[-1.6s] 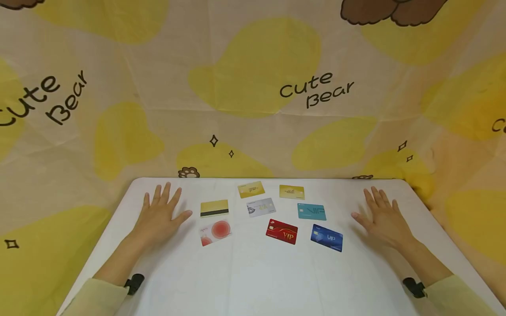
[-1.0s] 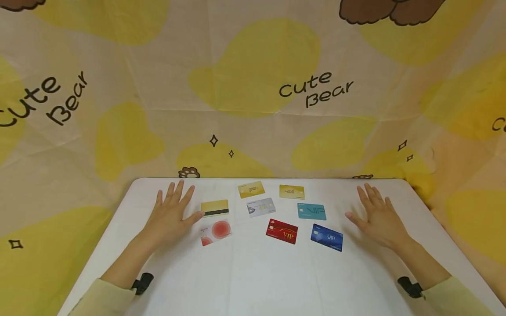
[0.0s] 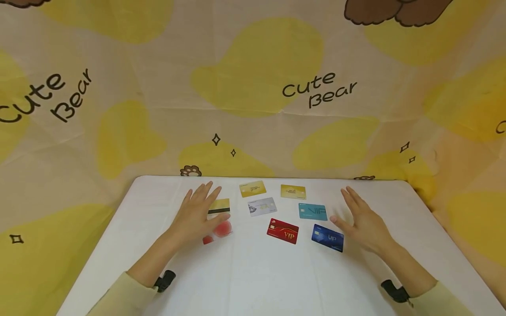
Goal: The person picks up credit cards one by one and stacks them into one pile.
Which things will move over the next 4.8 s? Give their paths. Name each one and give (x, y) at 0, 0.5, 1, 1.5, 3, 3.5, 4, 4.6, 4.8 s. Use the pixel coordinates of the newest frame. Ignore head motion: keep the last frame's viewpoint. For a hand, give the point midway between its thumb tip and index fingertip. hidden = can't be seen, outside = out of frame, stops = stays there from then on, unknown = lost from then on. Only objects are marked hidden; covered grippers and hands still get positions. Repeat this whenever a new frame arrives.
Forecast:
left hand: (221, 202) (231, 207) (242, 212) (252, 218) (269, 228) stops
right hand: (335, 204) (323, 208) (314, 215) (308, 220) (292, 234) stops

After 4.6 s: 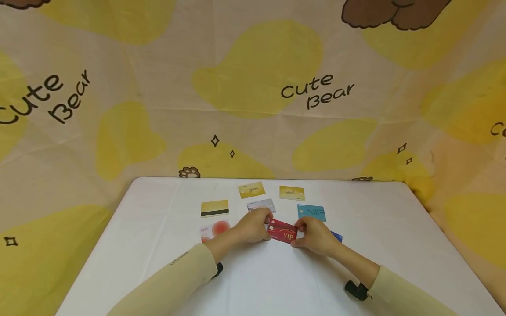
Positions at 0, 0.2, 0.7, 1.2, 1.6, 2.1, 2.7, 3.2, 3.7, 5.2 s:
red VIP card: (282, 231) (282, 231) (282, 231) (281, 229) (280, 230) (279, 231) (274, 237) (270, 245) (269, 254) (272, 261)
left hand: (268, 230) (268, 230) (268, 228) (265, 225) (264, 226) (261, 227) (258, 234) (253, 243) (252, 253) (256, 259)
right hand: (289, 236) (290, 236) (291, 232) (291, 227) (291, 227) (290, 228) (285, 233) (281, 241) (279, 250) (281, 257)

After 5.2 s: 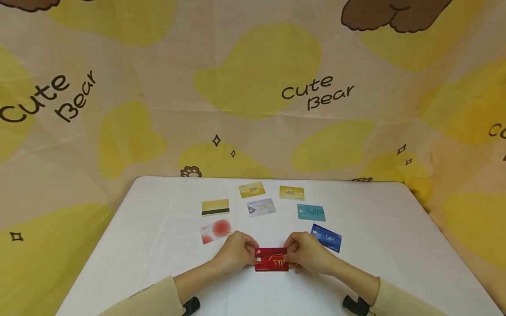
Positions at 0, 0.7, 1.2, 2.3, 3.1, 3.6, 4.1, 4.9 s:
left hand: (256, 257) (256, 259) (256, 259) (257, 260) (249, 247) (235, 233) (220, 226) (201, 222)
right hand: (281, 256) (281, 259) (280, 260) (280, 259) (277, 240) (266, 227) (256, 221) (239, 215)

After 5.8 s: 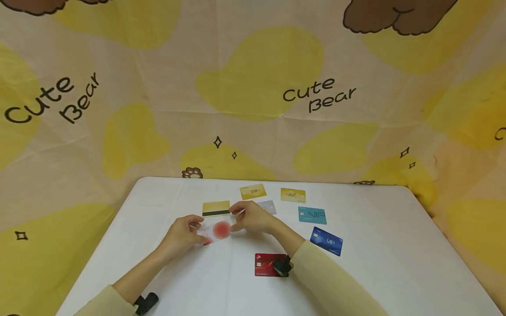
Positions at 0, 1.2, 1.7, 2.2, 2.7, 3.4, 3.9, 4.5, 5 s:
white card with pink circles: (217, 232) (217, 231) (217, 232) (216, 232) (217, 233) (217, 232) (219, 230) (227, 224) (237, 226)
left hand: (203, 232) (201, 238) (200, 238) (200, 239) (201, 239) (200, 234) (201, 230) (209, 223) (219, 223)
right hand: (226, 222) (224, 228) (225, 229) (225, 230) (225, 230) (226, 225) (229, 222) (237, 217) (247, 218)

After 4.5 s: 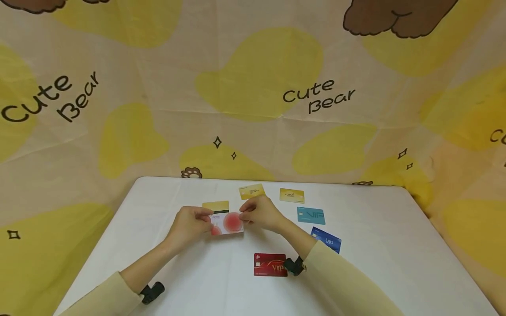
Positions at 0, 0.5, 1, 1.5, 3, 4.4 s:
white card with pink circles: (227, 223) (236, 225) (246, 227) (254, 232) (268, 254) (270, 264)
left hand: (208, 222) (219, 223) (228, 225) (236, 230) (251, 251) (252, 262)
right hand: (236, 217) (246, 218) (256, 220) (264, 225) (278, 248) (279, 260)

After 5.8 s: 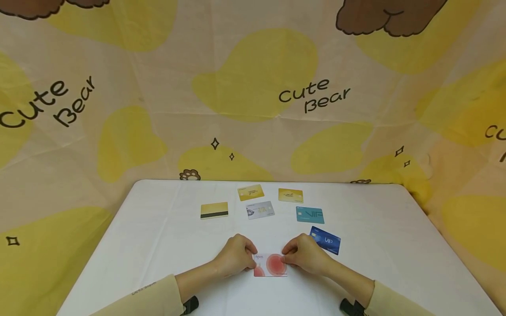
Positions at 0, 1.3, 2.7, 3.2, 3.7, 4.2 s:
left hand: (254, 262) (275, 221) (301, 216) (311, 224) (314, 231) (312, 234)
right hand: (279, 260) (305, 236) (339, 235) (339, 242) (336, 244) (335, 245)

